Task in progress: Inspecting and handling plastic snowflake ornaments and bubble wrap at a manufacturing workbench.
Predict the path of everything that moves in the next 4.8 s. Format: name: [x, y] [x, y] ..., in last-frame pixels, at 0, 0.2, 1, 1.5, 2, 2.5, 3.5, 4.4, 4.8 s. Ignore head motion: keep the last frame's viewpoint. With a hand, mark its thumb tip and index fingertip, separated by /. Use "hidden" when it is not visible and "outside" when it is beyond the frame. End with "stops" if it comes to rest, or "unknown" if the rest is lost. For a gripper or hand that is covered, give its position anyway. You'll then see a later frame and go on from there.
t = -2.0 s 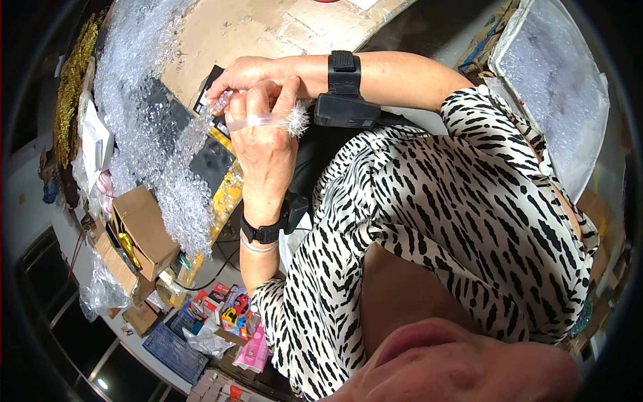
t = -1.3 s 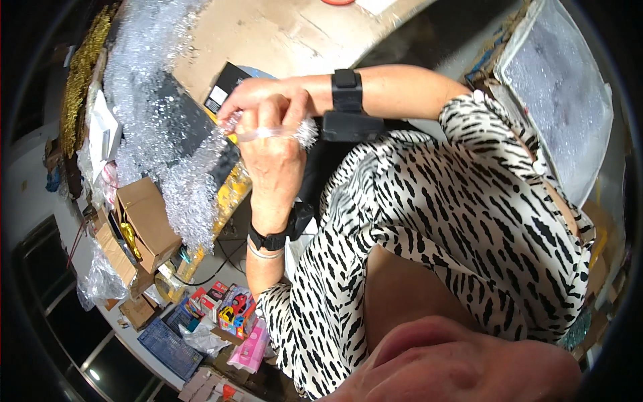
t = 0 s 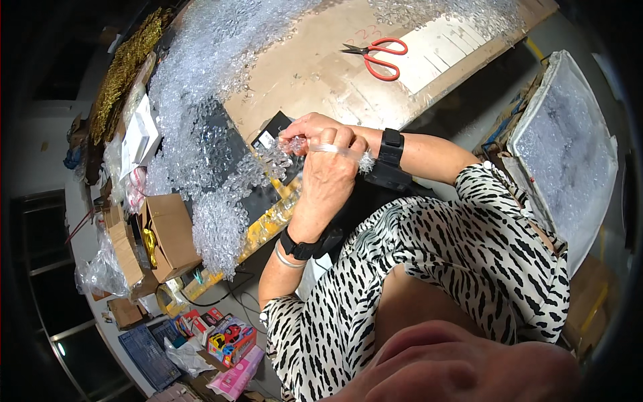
clear plastic snowflake ornament: [257, 169] [264, 170] [262, 167] [262, 164] [259, 165] [294, 125] [315, 120] [310, 134] [304, 132]
bundle of thin silver strings: [352, 155] [354, 155] [347, 150] [346, 158] [324, 161] [236, 191] [236, 159] [245, 162] [243, 165]
left hand: [346, 159]/[358, 142] [354, 160]/[362, 144] [347, 153]/[367, 131] [345, 161]/[367, 139] [335, 160]/[351, 136] [261, 178]/[262, 165] [247, 142]/[250, 131] [262, 144]/[265, 134] [260, 146]/[262, 136]
right hand: [283, 142]/[287, 148] [286, 136]/[289, 146] [310, 149]/[292, 137] [303, 148]/[286, 138] [292, 133]/[285, 135] [329, 90]/[324, 94] [349, 82]/[343, 86] [341, 102]/[334, 108] [342, 103]/[336, 108]

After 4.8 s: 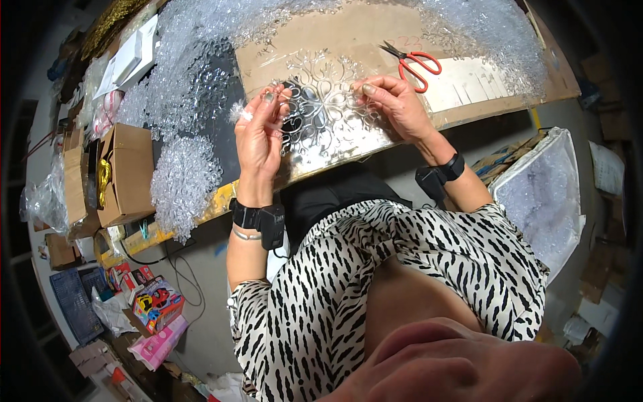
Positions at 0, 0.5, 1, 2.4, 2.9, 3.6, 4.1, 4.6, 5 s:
clear plastic snowflake ornament: [320, 100] [319, 103] [319, 100] [333, 167] [329, 170] [334, 165] [343, 163] [345, 162] [342, 182]
bundle of thin silver strings: [241, 113] [237, 110] [235, 110] [279, 132] [285, 136] [293, 141] [292, 128] [298, 103] [301, 119]
left hand: [268, 98]/[272, 89] [268, 101]/[273, 90] [263, 97]/[270, 86] [321, 136]/[320, 128] [323, 141]/[317, 131] [329, 143]/[325, 134] [325, 132]/[325, 121] [332, 123]/[332, 116] [334, 143]/[338, 135]
right hand: [368, 88]/[359, 90] [378, 83]/[372, 87] [370, 88]/[362, 92] [343, 132]/[343, 141] [344, 139]/[346, 149] [344, 131]/[348, 144] [336, 117]/[327, 118] [335, 106]/[331, 110] [342, 128]/[326, 118]

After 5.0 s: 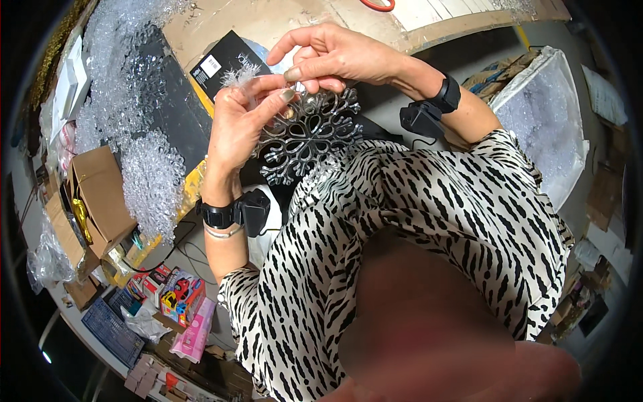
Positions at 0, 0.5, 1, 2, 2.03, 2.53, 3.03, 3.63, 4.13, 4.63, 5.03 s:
clear plastic snowflake ornament: [309, 136] [305, 139] [305, 137] [315, 132] [313, 128] [309, 149] [308, 152] [310, 147] [314, 143] [315, 153] [312, 157]
bundle of thin silver strings: [241, 77] [243, 81] [237, 75] [251, 59] [252, 56] [242, 75] [235, 80] [238, 81] [242, 69] [232, 80] [229, 85]
left hand: [288, 92]/[293, 81] [278, 81]/[286, 78] [267, 71]/[271, 66] [292, 65]/[298, 64] [290, 63]/[296, 62] [282, 80]/[292, 79] [278, 81]/[288, 80] [280, 77]/[290, 76] [286, 75]/[294, 74] [275, 80]/[284, 78] [275, 79]/[283, 73]
right hand: [293, 72]/[273, 65] [290, 81]/[279, 83] [281, 82]/[288, 88] [290, 56]/[286, 60] [290, 53]/[286, 57] [305, 61]/[308, 69] [301, 56]/[298, 68] [310, 39]/[295, 57] [302, 84]/[305, 92] [312, 53]/[286, 67] [289, 81]/[281, 87]

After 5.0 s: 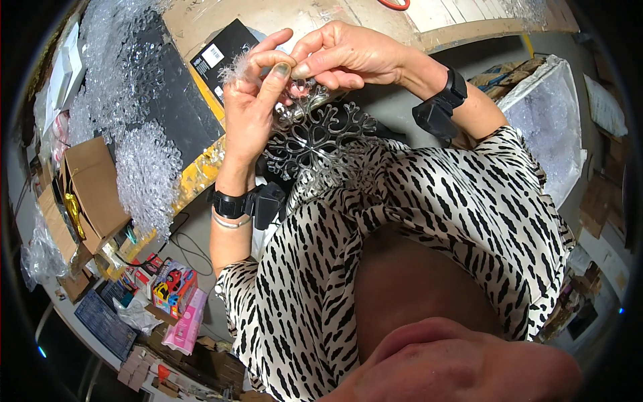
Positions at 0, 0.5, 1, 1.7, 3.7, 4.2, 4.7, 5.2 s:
clear plastic snowflake ornament: [320, 148] [313, 149] [145, 181] hidden hidden hidden hidden hidden
clear plastic snowflake ornament: hidden hidden hidden hidden [127, 86] [136, 60] [136, 62] [275, 125]
bundle of thin silver strings: [237, 69] [233, 72] [82, 201] [240, 84] [207, 79] [103, 87] [129, 100] [195, 132]
left hand: [286, 65]/[294, 60] [287, 88]/[276, 52] [102, 182]/[92, 169] [292, 97]/[304, 76] [248, 75]/[219, 49] [146, 65]/[121, 69] [97, 72]/[95, 70] [245, 120]/[243, 107]
right hand: [300, 69]/[289, 75] [301, 7]/[298, 13] [327, 10]/[319, 23] [261, 75]/[257, 72] [307, 87]/[317, 86] [320, 72]/[312, 73] [323, 45]/[314, 53] [309, 88]/[308, 95]

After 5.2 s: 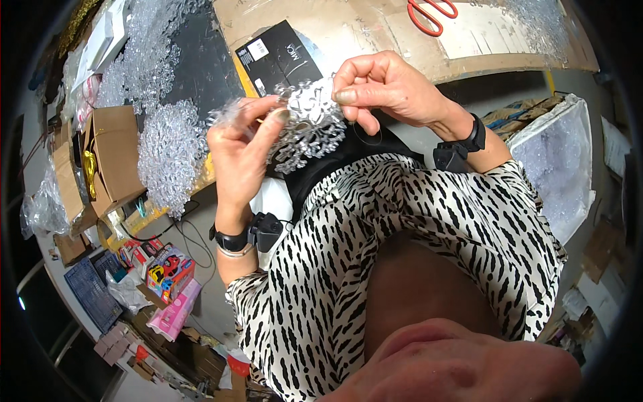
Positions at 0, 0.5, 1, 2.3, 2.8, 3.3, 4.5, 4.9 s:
clear plastic snowflake ornament: [306, 123] [321, 135] [331, 124] [340, 118] [341, 121] [336, 104] [337, 155] [335, 153]
bundle of thin silver strings: [231, 116] [263, 110] [287, 117] hidden [301, 118] [296, 88] [284, 77] [283, 74]
left hand: [279, 114]/[279, 102] [308, 113]/[304, 103] [320, 115]/[318, 106] unknown
right hand: [342, 94]/[340, 101] [333, 98]/[335, 104] [346, 102]/[349, 112] [346, 100]/[354, 107] [343, 95]/[339, 98] [323, 61]/[323, 67] [356, 75]/[356, 83] [356, 58]/[348, 67]

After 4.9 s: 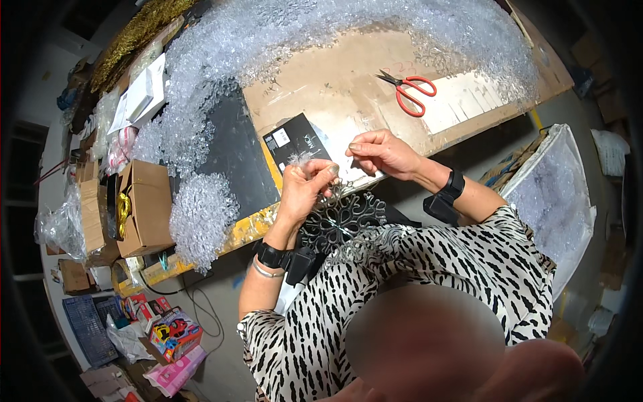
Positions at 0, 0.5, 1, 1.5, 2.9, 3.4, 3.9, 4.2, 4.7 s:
clear plastic snowflake ornament: [342, 225] [341, 226] [345, 227] [344, 221] [351, 223] [351, 225] [348, 221] stops
bundle of thin silver strings: [299, 162] [301, 165] [302, 166] [305, 157] [303, 155] [299, 153] [299, 150] [310, 149] [307, 150]
left hand: [335, 167]/[338, 167] [335, 170]/[338, 171] [337, 168]/[340, 168] [337, 166]/[344, 168] [334, 161]/[339, 161] [337, 178]/[333, 149] [335, 176]/[333, 152] [342, 174]/[341, 153] [340, 176]/[342, 156]
right hand: [355, 147]/[350, 155] [360, 151]/[359, 157] [360, 131]/[343, 150] [350, 157]/[350, 179] [344, 161]/[340, 169] [346, 166]/[342, 171] [343, 166]/[342, 171] [349, 163]/[349, 169] [348, 171]/[346, 170]

